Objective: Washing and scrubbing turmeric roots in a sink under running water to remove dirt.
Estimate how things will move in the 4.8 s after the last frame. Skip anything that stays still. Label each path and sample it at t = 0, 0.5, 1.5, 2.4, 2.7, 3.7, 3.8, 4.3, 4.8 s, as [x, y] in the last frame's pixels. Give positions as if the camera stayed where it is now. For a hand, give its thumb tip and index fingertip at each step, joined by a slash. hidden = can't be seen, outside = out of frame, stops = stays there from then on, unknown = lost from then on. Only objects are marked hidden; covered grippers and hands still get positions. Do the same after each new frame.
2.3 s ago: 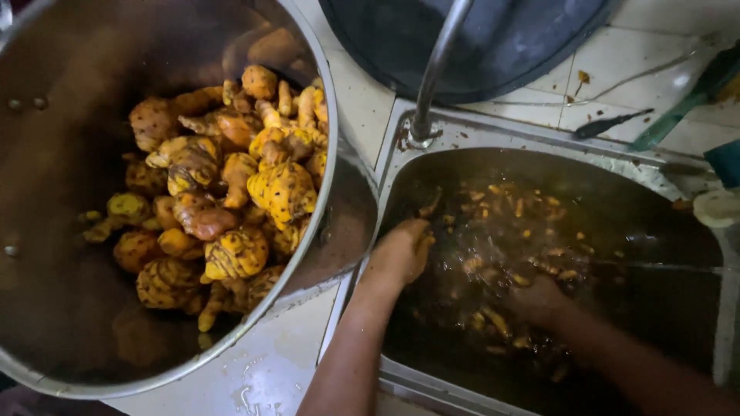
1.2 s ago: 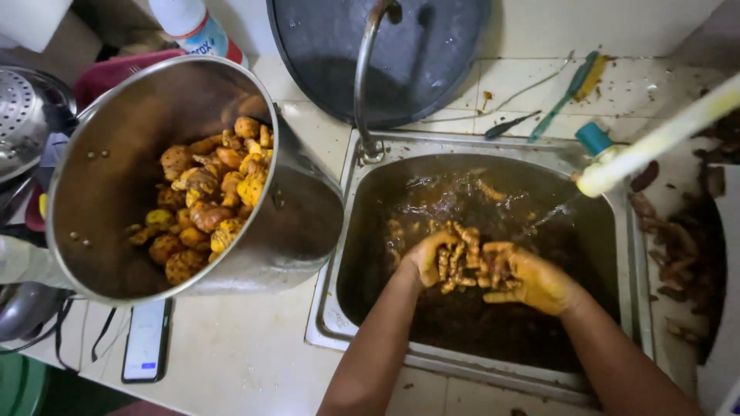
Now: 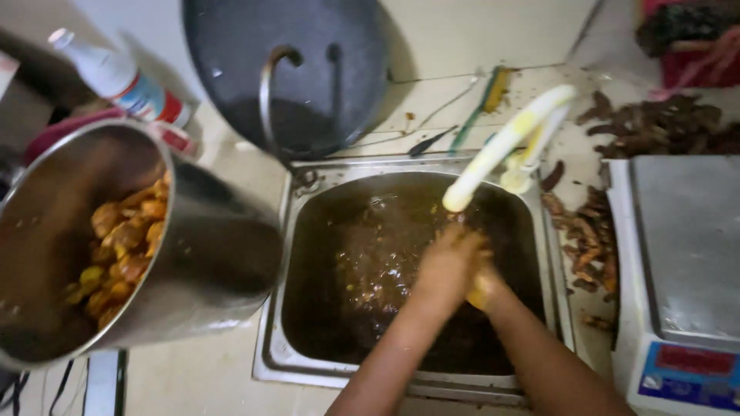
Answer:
steel wool scrubber: hidden hidden [417, 257] [445, 265] [435, 260] [392, 240] [392, 241] [421, 246] [400, 259]
handful of turmeric roots: [472, 245] [460, 258] [415, 267] [406, 263] [407, 262] [444, 243] [442, 241] [444, 242] [447, 248]
left hand: [485, 254]/[483, 241] [442, 220]/[441, 209] [386, 242]/[404, 229] [347, 228]/[403, 229] [397, 250]/[408, 232] [397, 249]/[392, 230] [403, 252]/[396, 231] [427, 254]/[419, 241] [398, 269]/[399, 254]
right hand: [458, 247]/[453, 251] [448, 260]/[447, 253] [444, 224]/[421, 223] [457, 232]/[441, 237] [441, 246]/[432, 234] [451, 236]/[441, 222] [446, 239]/[439, 228] [443, 241]/[440, 230] [448, 242]/[445, 229]

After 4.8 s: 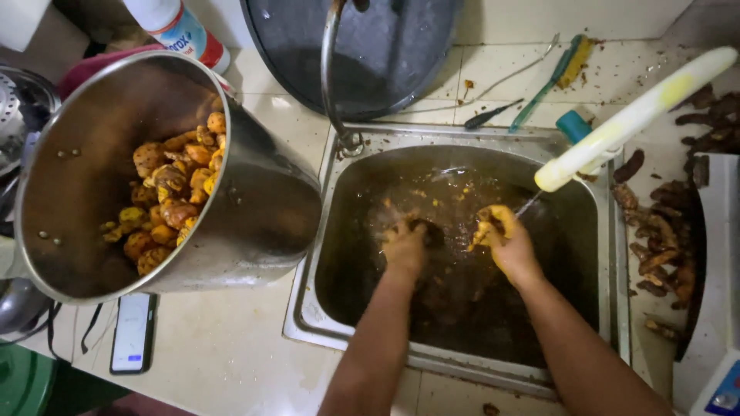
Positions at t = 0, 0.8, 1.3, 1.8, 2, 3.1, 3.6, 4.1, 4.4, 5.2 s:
steel wool scrubber: [431, 235] [424, 223] [428, 233] [421, 240] [418, 243] [494, 238] [472, 234] [455, 231] [446, 229] [448, 214]
handful of turmeric roots: [484, 229] [470, 249] hidden hidden hidden [512, 242] [522, 233] [534, 236] [503, 240] [470, 248]
left hand: [428, 244]/[431, 229] [441, 225]/[428, 221] [430, 244]/[424, 233] [420, 252]/[412, 238] [419, 249]/[415, 238] [506, 238]/[495, 223] [505, 248]/[498, 234] [444, 229]/[442, 228] [446, 243]/[441, 229] [460, 215]/[455, 215]
right hand: [486, 222]/[486, 208] [467, 248]/[460, 246] [459, 292]/[452, 275] [466, 284]/[453, 273] [470, 302]/[460, 286] [501, 215]/[494, 232] [526, 215]/[521, 224] [546, 208]/[538, 219] [506, 217]/[505, 227] [470, 242]/[462, 250]

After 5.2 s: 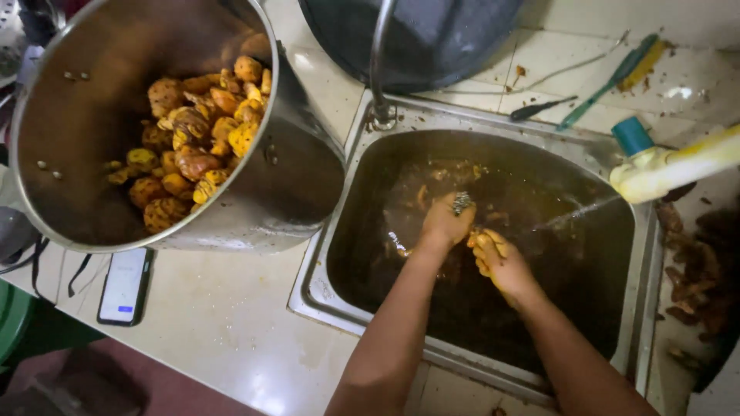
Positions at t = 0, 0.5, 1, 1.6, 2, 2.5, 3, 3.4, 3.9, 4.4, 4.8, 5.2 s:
steel wool scrubber: [461, 203] [459, 192] [463, 201] [468, 212] [485, 211] [505, 210] [386, 199] [421, 203] [475, 211] [452, 207] [466, 205] [460, 213]
handful of turmeric roots: [479, 242] [488, 229] [489, 228] [482, 238] [476, 237] [500, 244] [470, 237] [479, 235] [490, 233] [497, 225] [502, 227] [494, 222]
left hand: [474, 207]/[468, 205] [471, 206]/[462, 195] [432, 217]/[421, 206] [468, 211]/[460, 212] [432, 213]/[412, 192] [505, 229]/[489, 205] [400, 206]/[388, 193] [434, 250]/[424, 226] [474, 215]/[470, 201] [461, 218]/[451, 208] [485, 213]/[468, 199] [476, 222]/[462, 215]
right hand: [480, 235]/[471, 242] [492, 226]/[482, 220] [492, 226]/[486, 226] [478, 232]/[473, 226] [483, 226]/[472, 220] [498, 219]/[492, 221] [467, 237]/[471, 239] [455, 283]/[445, 274] [483, 221]/[488, 227] [495, 221]/[496, 214] [502, 218]/[502, 217] [483, 225]/[495, 201]

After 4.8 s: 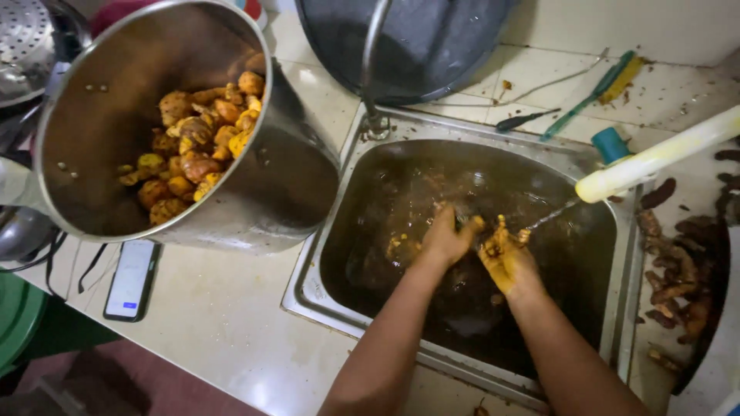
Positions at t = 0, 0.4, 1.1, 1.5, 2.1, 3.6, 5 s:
steel wool scrubber: [462, 216] [457, 224] [496, 233] hidden hidden hidden [434, 211]
handful of turmeric roots: [499, 239] [490, 234] [498, 251] [489, 236] [486, 245] [491, 259] [490, 246]
left hand: [480, 225]/[465, 210] [472, 233]/[459, 227] [497, 234]/[489, 219] [485, 227]/[474, 226] [463, 223]/[453, 218] [482, 225]/[470, 217] [440, 211]/[426, 206]
right hand: [499, 230]/[500, 229] [480, 237]/[491, 213] [489, 241]/[488, 251] [482, 232]/[491, 251] [477, 248]/[489, 256] [487, 255]/[487, 262] [485, 227]/[487, 249]

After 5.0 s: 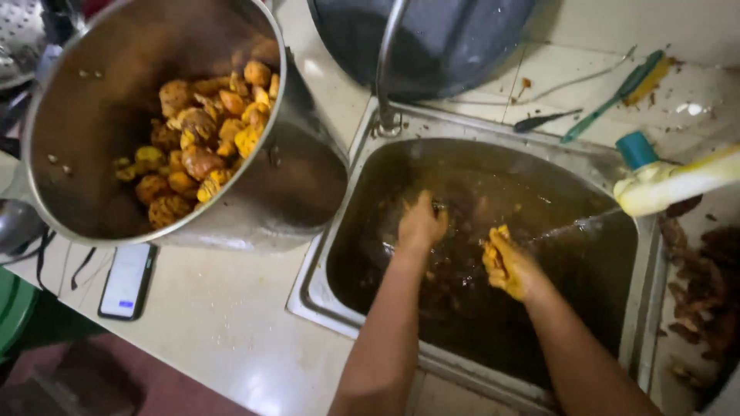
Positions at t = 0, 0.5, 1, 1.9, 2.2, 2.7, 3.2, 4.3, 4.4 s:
steel wool scrubber: [438, 208] [455, 229] [460, 248] [464, 229] [460, 208] [477, 214] [477, 211] [484, 228] [477, 222]
handful of turmeric roots: [496, 246] [495, 244] [487, 239] [498, 234] [508, 224] stops
left hand: [445, 208]/[430, 203] [459, 243]/[461, 225] [470, 231]/[463, 217] [471, 208]/[457, 199] [471, 201]/[456, 193] [488, 222]/[474, 210] [491, 225]/[476, 204] [495, 239]/[485, 221] [494, 234]/[482, 218]
right hand: [491, 226]/[492, 249] [486, 237]/[489, 235] [490, 232]/[490, 226] [498, 225]/[496, 213] [495, 233]/[505, 211] [483, 237]/[488, 227] [486, 235]/[489, 229] [516, 220]/[511, 218] [513, 221]/[508, 217]

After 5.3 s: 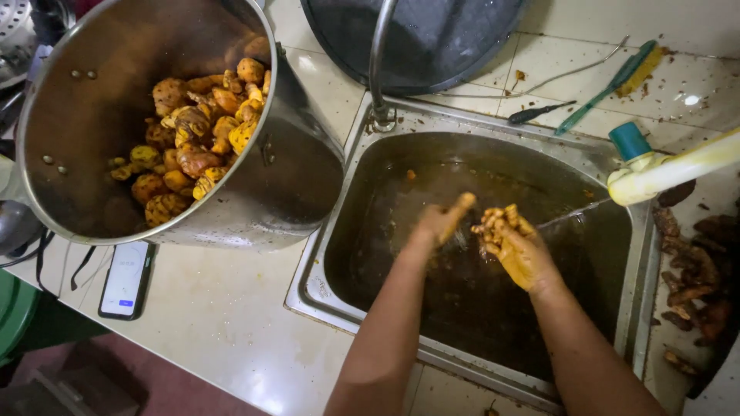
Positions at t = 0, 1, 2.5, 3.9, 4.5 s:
handful of turmeric roots: [495, 229] [501, 237] [497, 236] [483, 230] [465, 227]
left hand: [472, 198]/[454, 210] [492, 223]/[480, 211] [480, 213]/[465, 208] [475, 218]/[472, 210] [462, 209]/[466, 208]
right hand: [494, 226]/[497, 218] [490, 228]/[498, 223] [483, 236]/[491, 228] [499, 217]/[486, 218] [498, 221]/[477, 215]

